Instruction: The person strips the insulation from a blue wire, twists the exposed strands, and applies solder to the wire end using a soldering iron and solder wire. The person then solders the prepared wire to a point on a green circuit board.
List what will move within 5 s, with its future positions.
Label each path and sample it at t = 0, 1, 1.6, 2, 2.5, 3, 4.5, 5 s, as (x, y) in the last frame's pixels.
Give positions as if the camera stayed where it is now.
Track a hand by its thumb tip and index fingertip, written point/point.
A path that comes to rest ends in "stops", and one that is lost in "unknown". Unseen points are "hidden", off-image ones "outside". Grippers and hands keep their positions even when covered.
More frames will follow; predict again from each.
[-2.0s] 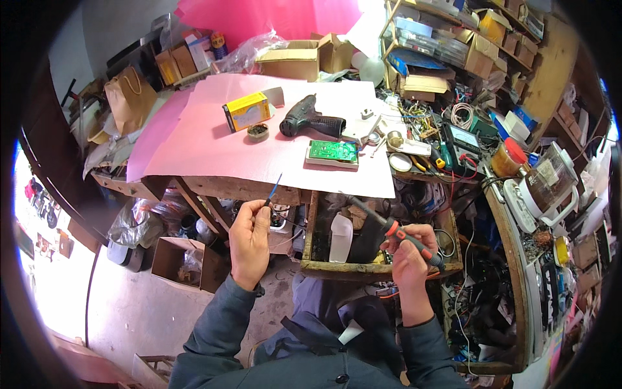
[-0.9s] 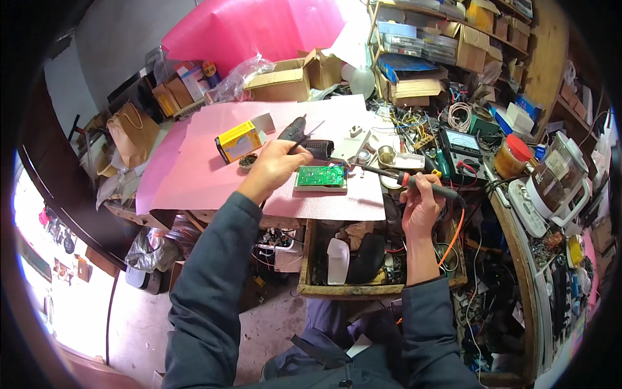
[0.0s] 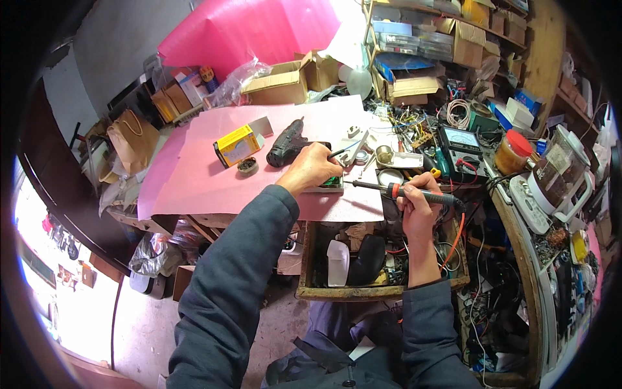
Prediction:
soldering iron with gray and red handle: (398, 191) (368, 214) (354, 218) (348, 214) (334, 217) stops
black cable with blue wire end: (338, 152) (328, 153) (327, 157) (329, 157) (330, 158) (324, 158) stops
right hand: (409, 183)/(412, 189) (372, 227)/(377, 216) (354, 229)/(356, 218) (347, 226)/(350, 214) (332, 234)/(334, 220) (333, 242)/(328, 228) stops

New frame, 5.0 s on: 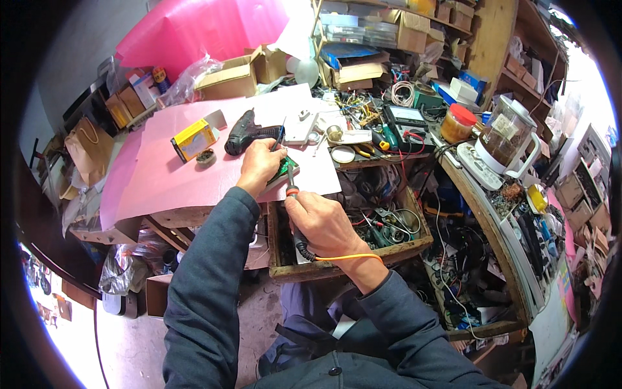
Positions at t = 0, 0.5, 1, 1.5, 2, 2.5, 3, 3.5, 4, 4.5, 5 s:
right hand: (298, 216)/(293, 203) (300, 218)/(294, 203) (302, 216)/(297, 205) (299, 219)/(293, 202) (293, 217)/(288, 201) (284, 214)/(282, 204) (286, 218)/(284, 204) (289, 219)/(287, 204) (291, 219)/(288, 204) (292, 218)/(288, 205) (298, 221)/(292, 203)

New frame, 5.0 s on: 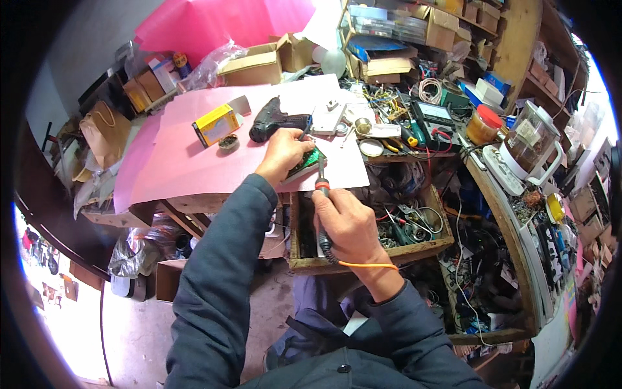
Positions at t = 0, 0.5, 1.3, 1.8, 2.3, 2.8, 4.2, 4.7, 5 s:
soldering iron with gray and red handle: (323, 187) (319, 186) (310, 187) (311, 187) (316, 185) (316, 187) stops
right hand: (324, 213)/(320, 194) (321, 212)/(317, 193) (302, 206)/(305, 207) (306, 210)/(305, 196) (313, 210)/(311, 193) (314, 213)/(312, 194) (310, 211)/(310, 196) (311, 210)/(311, 197) (307, 212)/(304, 194)

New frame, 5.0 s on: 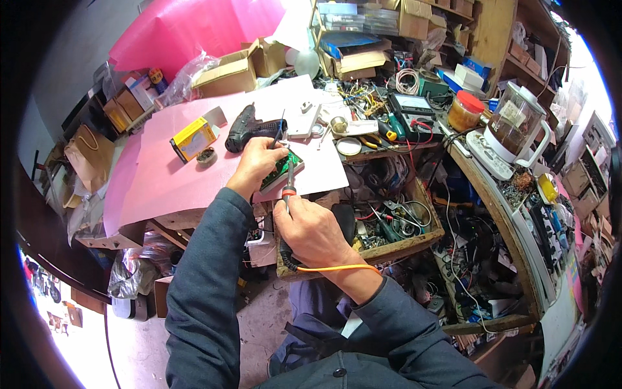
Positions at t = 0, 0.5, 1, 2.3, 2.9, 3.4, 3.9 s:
left hand: (287, 151)/(286, 154) (286, 151)/(284, 155) (285, 149)/(281, 151) (284, 146)/(285, 149) (281, 146)/(283, 150) (284, 151)/(285, 154) (278, 143)/(274, 148)
right hand: (287, 220)/(282, 202) (283, 216)/(285, 211) (301, 214)/(295, 201) (300, 209)/(296, 197) (298, 208)/(296, 198) (301, 209)/(299, 199) (302, 212)/(300, 201)

